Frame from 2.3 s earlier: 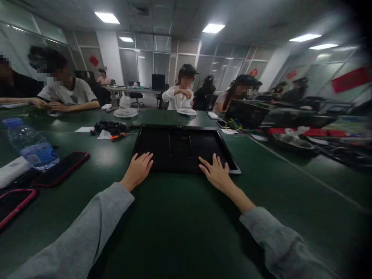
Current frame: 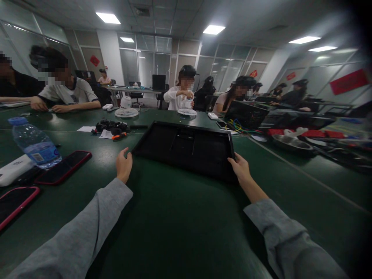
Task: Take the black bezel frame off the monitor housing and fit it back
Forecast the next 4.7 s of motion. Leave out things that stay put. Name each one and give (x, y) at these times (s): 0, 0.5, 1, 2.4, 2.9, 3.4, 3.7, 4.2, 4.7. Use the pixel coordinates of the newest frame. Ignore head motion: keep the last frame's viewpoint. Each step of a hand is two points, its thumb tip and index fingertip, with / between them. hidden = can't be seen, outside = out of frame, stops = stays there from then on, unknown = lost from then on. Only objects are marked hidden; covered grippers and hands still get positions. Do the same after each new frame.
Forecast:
black rectangular bezel frame: (186, 149) hidden hidden (182, 145) (180, 150) (179, 154) stops
black plastic monitor housing: (186, 150) hidden hidden (271, 157) stops
left hand: (129, 153)/(128, 148) (130, 153)/(130, 149) (130, 153)/(130, 149) (134, 150)/(133, 149) (135, 155)/(136, 152) (136, 156)/(135, 152) (136, 157)/(135, 150) (136, 158)/(138, 150) (157, 168)/(155, 161)

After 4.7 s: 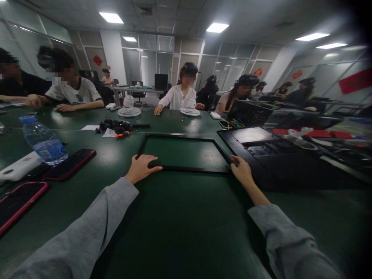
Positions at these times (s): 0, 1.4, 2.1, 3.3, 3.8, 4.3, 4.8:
black rectangular bezel frame: (182, 153) (186, 125) (186, 139) (190, 146) stops
black plastic monitor housing: (275, 157) hidden (188, 148) stops
left hand: (159, 166)/(158, 159) (148, 154)/(145, 153) (152, 158)/(148, 155) (157, 165)/(158, 159) (146, 153)/(145, 147) (143, 155)/(142, 150) (142, 155)/(141, 151)

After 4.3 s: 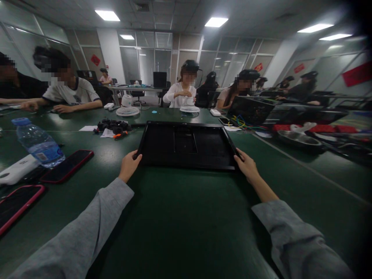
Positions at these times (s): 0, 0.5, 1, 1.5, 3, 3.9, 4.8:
black rectangular bezel frame: (187, 145) (187, 146) (178, 145) stops
black plastic monitor housing: (187, 146) (187, 147) (178, 146) stops
left hand: (141, 155)/(140, 150) (140, 155)/(139, 151) (132, 154)/(129, 150) (145, 154)/(138, 144) (153, 161)/(154, 155) (153, 161)/(155, 154) (161, 164)/(160, 154)
right hand: (234, 156)/(236, 149) (233, 155)/(235, 149) (227, 157)/(228, 149) (220, 155)/(223, 145) (203, 161)/(204, 154) (199, 160)/(197, 153) (199, 161)/(198, 153)

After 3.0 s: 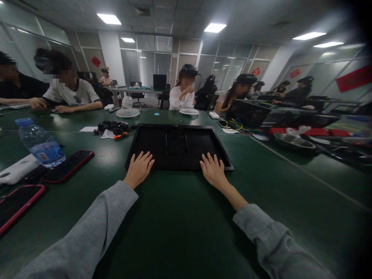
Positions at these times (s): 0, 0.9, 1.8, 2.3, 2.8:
left hand: (153, 162)/(154, 156) (153, 162)/(155, 155) (161, 165)/(159, 156) (163, 164)/(160, 155) (132, 149)/(128, 148)
right hand: (201, 162)/(203, 155) (197, 162)/(196, 154) (197, 162)/(196, 154) (197, 162)/(196, 154) (225, 157)/(232, 151)

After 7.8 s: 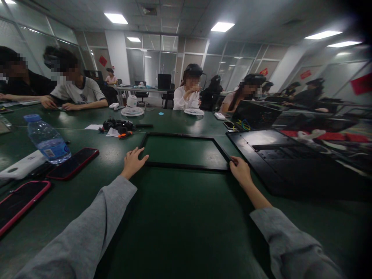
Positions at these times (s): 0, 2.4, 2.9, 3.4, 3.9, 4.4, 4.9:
black rectangular bezel frame: (181, 151) (187, 127) (186, 125) (185, 128) (185, 140) (184, 139) (183, 141)
black plastic monitor housing: (288, 160) (288, 160) (245, 153) (201, 146) (182, 142) stops
left hand: (147, 156)/(143, 149) (151, 153)/(148, 153) (150, 152)/(147, 152) (150, 152)/(147, 151) (155, 159)/(151, 155) stops

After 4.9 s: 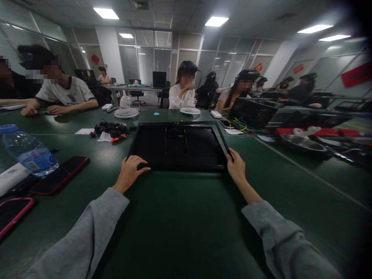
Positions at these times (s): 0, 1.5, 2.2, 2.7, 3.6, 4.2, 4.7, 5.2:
black rectangular bezel frame: (178, 145) (177, 146) (178, 146) (177, 146) (177, 146) (178, 145) (186, 148) (188, 147)
black plastic monitor housing: (177, 147) (177, 147) (178, 146) (177, 146) (177, 146) (177, 146) (186, 149) (186, 148)
left hand: (149, 168)/(147, 164) (131, 158)/(129, 153) (131, 156)/(130, 154) (131, 157)/(130, 154) (131, 157)/(130, 154) (132, 157)/(130, 154) (142, 160)/(139, 155) (142, 160)/(140, 155)
right hand: (228, 155)/(228, 149) (225, 156)/(226, 151) (228, 156)/(226, 153) (224, 157)/(225, 153) (224, 158)/(224, 152) (224, 157)/(225, 152) (237, 159)/(239, 155) (238, 160)/(239, 156)

